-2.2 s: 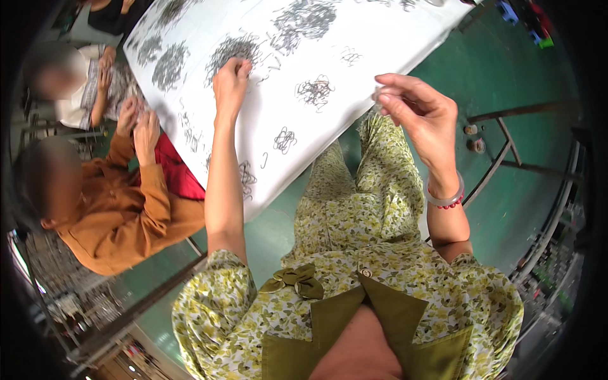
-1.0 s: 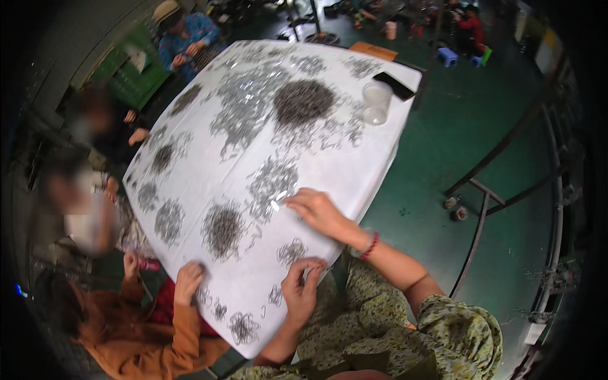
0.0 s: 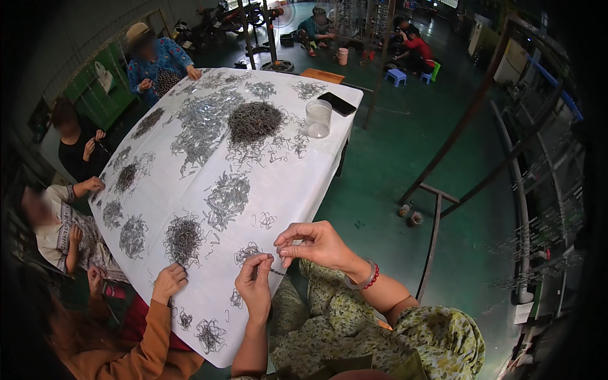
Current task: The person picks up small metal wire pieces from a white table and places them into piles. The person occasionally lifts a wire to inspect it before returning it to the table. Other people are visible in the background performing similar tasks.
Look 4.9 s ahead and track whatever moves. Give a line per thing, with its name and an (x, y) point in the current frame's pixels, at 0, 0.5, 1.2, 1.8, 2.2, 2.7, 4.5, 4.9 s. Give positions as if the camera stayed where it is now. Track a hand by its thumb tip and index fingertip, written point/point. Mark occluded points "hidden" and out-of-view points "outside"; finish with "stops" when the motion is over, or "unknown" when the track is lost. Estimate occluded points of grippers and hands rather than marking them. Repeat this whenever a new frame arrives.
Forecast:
long chain of wire hooks and metal strips: (276, 272) (275, 261) (278, 260) (268, 262) (266, 259) (325, 264) hidden hidden
left hand: (268, 260)/(267, 257) (273, 261)/(272, 259) (206, 254)/(206, 253) (250, 265)/(248, 262) (266, 264)/(263, 261) (301, 238)/(290, 230) (299, 244)/(303, 237) (305, 245)/(307, 239)
right hand: (282, 251)/(274, 243) (280, 254)/(274, 250) (282, 265)/(280, 261) (274, 262)/(269, 255) (277, 263)/(271, 253) (310, 237)/(309, 227) unknown

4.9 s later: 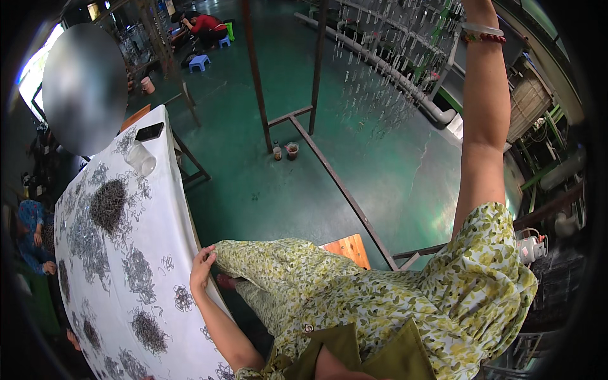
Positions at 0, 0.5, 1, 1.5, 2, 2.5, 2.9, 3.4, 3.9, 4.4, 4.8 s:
short chain of wire hooks and metal strips: hidden hidden hidden hidden (170, 315) (158, 297) (154, 292) (162, 289) (160, 312) (167, 313) (158, 297)
left hand: (215, 255)/(214, 248) (254, 271)/(251, 266) (167, 338)/(166, 339) (161, 322)/(160, 321) (171, 317)/(171, 315) (149, 306)/(152, 303) (148, 295)/(150, 291) (155, 290)/(157, 289) (158, 315)/(158, 314) (168, 315)/(168, 314) (162, 300)/(162, 297)
right hand: outside (291, 80)/(286, 59) (162, 229)/(158, 228) (158, 269)/(157, 270) (161, 283)/(161, 285) (156, 288)/(154, 285) (153, 286)/(151, 289) (162, 286)/(159, 285) (156, 286)/(155, 287) (160, 294)/(158, 295) (154, 295)/(152, 295)

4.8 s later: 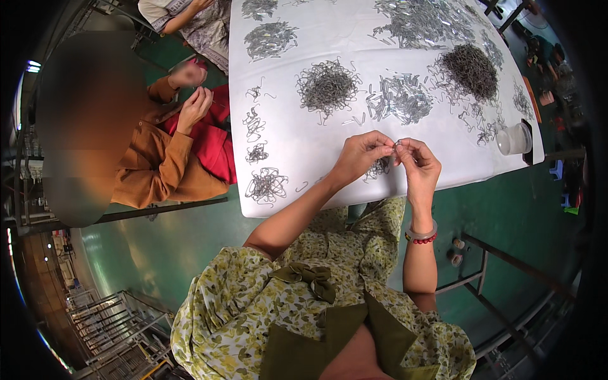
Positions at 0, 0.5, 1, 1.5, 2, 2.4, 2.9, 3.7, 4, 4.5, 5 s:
short chain of wire hooks and metal strips: (394, 148) (406, 156) (434, 187) (425, 187) (438, 189) (455, 195) (463, 215) (463, 211) stops
left hand: (389, 150)/(391, 147) (337, 126)/(335, 124) (321, 112)/(323, 105) (349, 137)/(349, 134) (314, 129)/(313, 126) (246, 132)/(243, 130) (239, 154)/(238, 153) (322, 144)/(321, 142) (298, 148)/(301, 138) (253, 156)/(251, 138) (268, 158)/(262, 144)
right hand: (399, 148)/(399, 142) (408, 156)/(411, 150) (438, 187)/(443, 181) (432, 185)/(434, 179) (446, 190)/(451, 179) (459, 201)/(468, 188) (472, 218)/(480, 206) (476, 216)/(482, 204) (480, 212)/(487, 199) (480, 208)/(486, 196) (481, 213)/(488, 202)

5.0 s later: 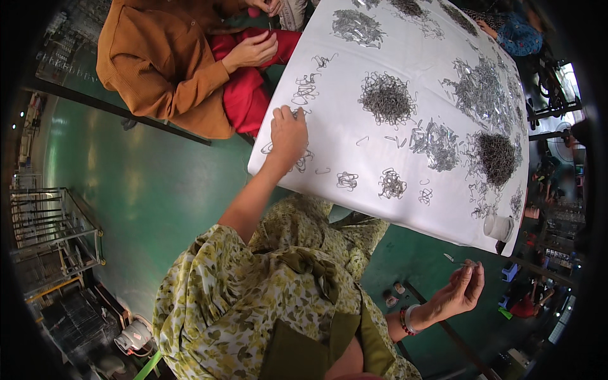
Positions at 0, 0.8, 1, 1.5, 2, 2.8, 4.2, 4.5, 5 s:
short chain of wire hooks and metal strips: (459, 261) (455, 261) (457, 255) (452, 265) (449, 269) (447, 258) (442, 268) (443, 262) (441, 260)
thin wire hook: hidden hidden hidden hidden hidden hidden hidden (312, 95) (356, 111)
left hand: (301, 127)/(301, 111) (284, 141)/(285, 129) (257, 127)/(262, 116) (309, 111)/(309, 104) (313, 59)/(319, 49) (287, 84)/(288, 73) (318, 72)/(318, 67) (307, 97)/(307, 94) (349, 107)/(346, 105)
right hand: (470, 269)/(477, 263) (467, 266)/(473, 260) (466, 263)/(473, 257) (462, 270)/(469, 264) (457, 276)/(465, 269) (457, 266)/(465, 260) (450, 275)/(457, 270) (453, 270)/(460, 264) (452, 267)/(458, 261)

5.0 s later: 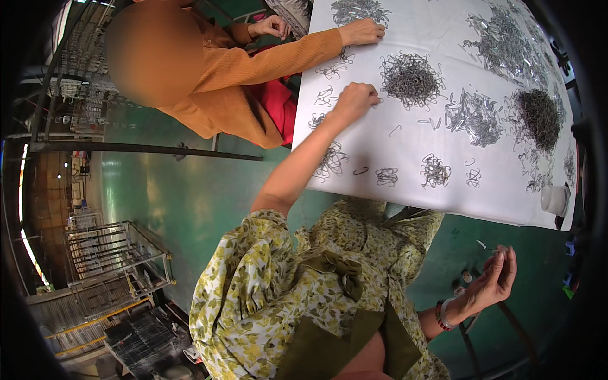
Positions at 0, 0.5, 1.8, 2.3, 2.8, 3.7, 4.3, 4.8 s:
short chain of wire hooks and metal strips: (491, 249) (496, 250) hidden (495, 259) (492, 261) (494, 264) (494, 262) (497, 256)
left hand: (373, 99)/(371, 97) (317, 105)/(317, 103) (468, 177)/(465, 175) (315, 95)/(316, 91) (323, 96)/(321, 94) (323, 102)/(313, 98) (357, 126)/(353, 122) (312, 108)/(313, 105)
right hand: (503, 256)/(510, 249) (509, 257)/(517, 250) (499, 280)/(508, 274) (505, 267)/(512, 260) (504, 269)/(513, 263) (503, 273)/(513, 265) (502, 268)/(511, 260) (502, 263)/(511, 255)

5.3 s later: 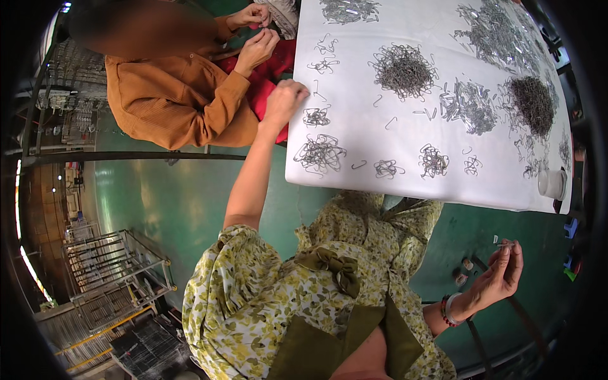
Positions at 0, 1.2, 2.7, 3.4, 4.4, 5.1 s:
short chain of wire hooks and metal strips: (500, 243) (495, 251) (488, 247) (496, 246) stops
left hand: (305, 95)/(304, 91) (313, 85)/(309, 84) (308, 71)/(306, 69) (306, 102)/(306, 98) (312, 77)/(310, 73) (304, 96)/(309, 92)

